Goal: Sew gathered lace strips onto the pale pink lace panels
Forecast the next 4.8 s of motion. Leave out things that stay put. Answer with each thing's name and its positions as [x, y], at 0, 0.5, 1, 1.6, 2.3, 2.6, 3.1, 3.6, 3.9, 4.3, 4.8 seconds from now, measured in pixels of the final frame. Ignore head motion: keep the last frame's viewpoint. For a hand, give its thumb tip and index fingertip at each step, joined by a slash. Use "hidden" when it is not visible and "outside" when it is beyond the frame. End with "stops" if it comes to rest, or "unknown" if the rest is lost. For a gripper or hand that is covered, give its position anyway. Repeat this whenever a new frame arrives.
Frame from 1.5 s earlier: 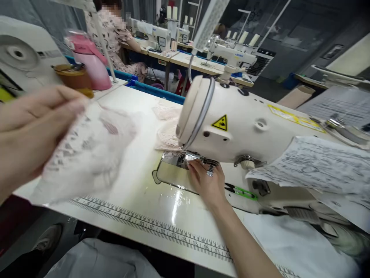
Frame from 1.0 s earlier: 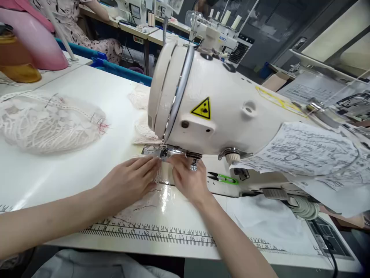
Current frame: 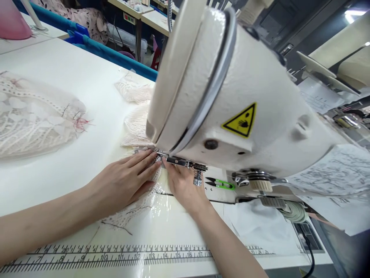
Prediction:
pale pink lace panel: [140, 195] [139, 196] [135, 178] [144, 169] [141, 165] [142, 164] [142, 163] [135, 160] [134, 157] [134, 155] [135, 153]
left hand: [155, 181]/[161, 164] [155, 180]/[161, 164] [117, 236]/[131, 232] unknown
right hand: [173, 168]/[164, 161] [175, 169]/[164, 157] [170, 180]/[158, 186] [161, 186]/[156, 192] [160, 183]/[151, 187] [159, 184]/[150, 186] [162, 181]/[155, 180] [154, 182]/[145, 184] [152, 179]/[144, 182] [157, 173]/[148, 178] [160, 174]/[151, 173]

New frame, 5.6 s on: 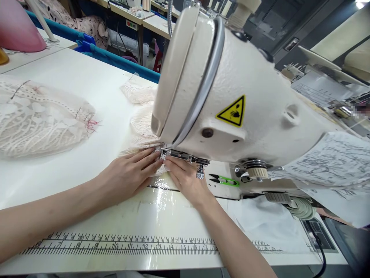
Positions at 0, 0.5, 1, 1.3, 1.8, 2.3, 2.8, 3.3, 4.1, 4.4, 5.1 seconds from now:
pale pink lace panel: [143, 149] [143, 149] [145, 146] [145, 144] [145, 140] [145, 140] [145, 140] [146, 140] [145, 137] [145, 134] [144, 131]
left hand: [154, 173]/[163, 161] [149, 169]/[156, 167] [148, 164]/[157, 161] [145, 169]/[164, 161] [145, 168]/[162, 159] [151, 171]/[163, 160] [154, 172]/[165, 161] [151, 169]/[163, 168] [144, 167]/[161, 162] [146, 168]/[161, 160] [153, 168]/[159, 157]
right hand: [170, 164]/[162, 164] [168, 166]/[159, 166] [159, 166]/[156, 167] [160, 169]/[155, 175] [160, 168]/[154, 174] [165, 168]/[158, 172] [170, 165]/[165, 166] [170, 164]/[164, 165] [163, 166]/[156, 172] [164, 166]/[157, 169] [161, 167]/[161, 165]

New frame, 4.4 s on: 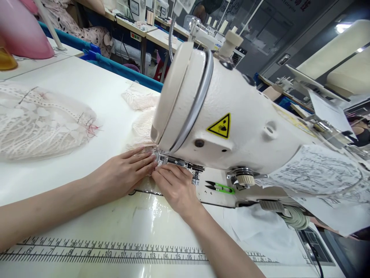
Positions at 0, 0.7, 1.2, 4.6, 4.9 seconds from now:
pale pink lace panel: [44, 122] [44, 122] [44, 122] hidden [141, 210]
left hand: [143, 173]/[158, 165] [150, 173]/[156, 162] [152, 173]/[159, 163] unknown
right hand: [161, 172]/[154, 174] [158, 172]/[158, 170] [161, 171]/[163, 167] [172, 163]/[169, 161] [171, 178]/[154, 174]

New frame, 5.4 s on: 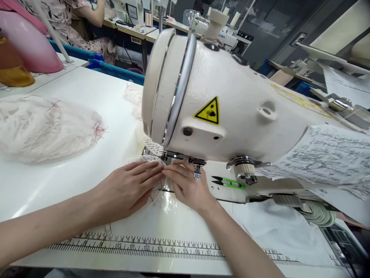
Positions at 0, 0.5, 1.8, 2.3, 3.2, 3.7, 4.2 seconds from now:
pale pink lace panel: [151, 184] [153, 181] [148, 171] [150, 166] [153, 161] [154, 160] [155, 156]
left hand: [152, 187]/[165, 173] [156, 178]/[166, 166] [154, 186]/[164, 171] [133, 176]/[138, 176] [149, 171]/[163, 165] stops
right hand: [176, 174]/[163, 172] [177, 175]/[163, 167] [176, 172]/[162, 166] [167, 174]/[159, 176] [168, 172]/[160, 174] [170, 171]/[163, 174] [170, 170]/[164, 172]

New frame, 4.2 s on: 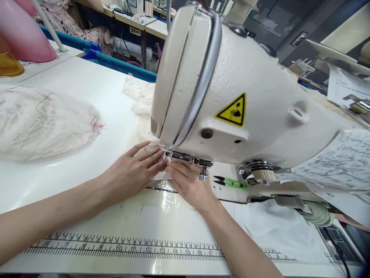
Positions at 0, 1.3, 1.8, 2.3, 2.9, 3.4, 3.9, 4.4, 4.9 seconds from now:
pale pink lace panel: [156, 154] [151, 147] [149, 145] [150, 143] [151, 142] [150, 142] [151, 147] [151, 145] [147, 144]
left hand: [153, 169]/[166, 162] [150, 168]/[164, 159] [156, 171]/[161, 159] [154, 174]/[161, 161] [153, 169]/[163, 159] [151, 168]/[159, 169] [149, 171]/[145, 177] [142, 179]/[143, 191] [148, 180]/[166, 167]
right hand: [172, 169]/[165, 171] [164, 170]/[157, 173] [167, 170]/[162, 171] [172, 167]/[165, 167] [173, 166]/[164, 161] [173, 166]/[166, 166] [162, 173]/[159, 181] [160, 178]/[154, 188] [157, 183]/[153, 188]

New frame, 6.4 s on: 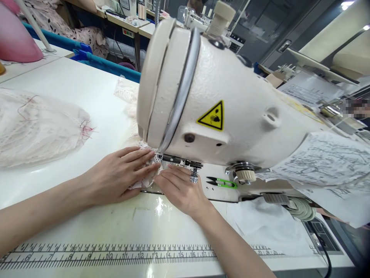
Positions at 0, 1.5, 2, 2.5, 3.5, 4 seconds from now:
pale pink lace panel: [138, 144] [138, 142] [137, 141] [136, 139] [137, 138] [134, 136]
left hand: [141, 181]/[159, 165] [141, 173]/[153, 171] [144, 174]/[157, 165] [148, 175]/[160, 164] [150, 173]/[159, 164] [151, 173]/[155, 163]
right hand: [163, 176]/[158, 182] [161, 172]/[153, 174] [162, 171]/[155, 170] [162, 165]/[159, 165] [160, 171]/[159, 166] [157, 173]/[160, 165]

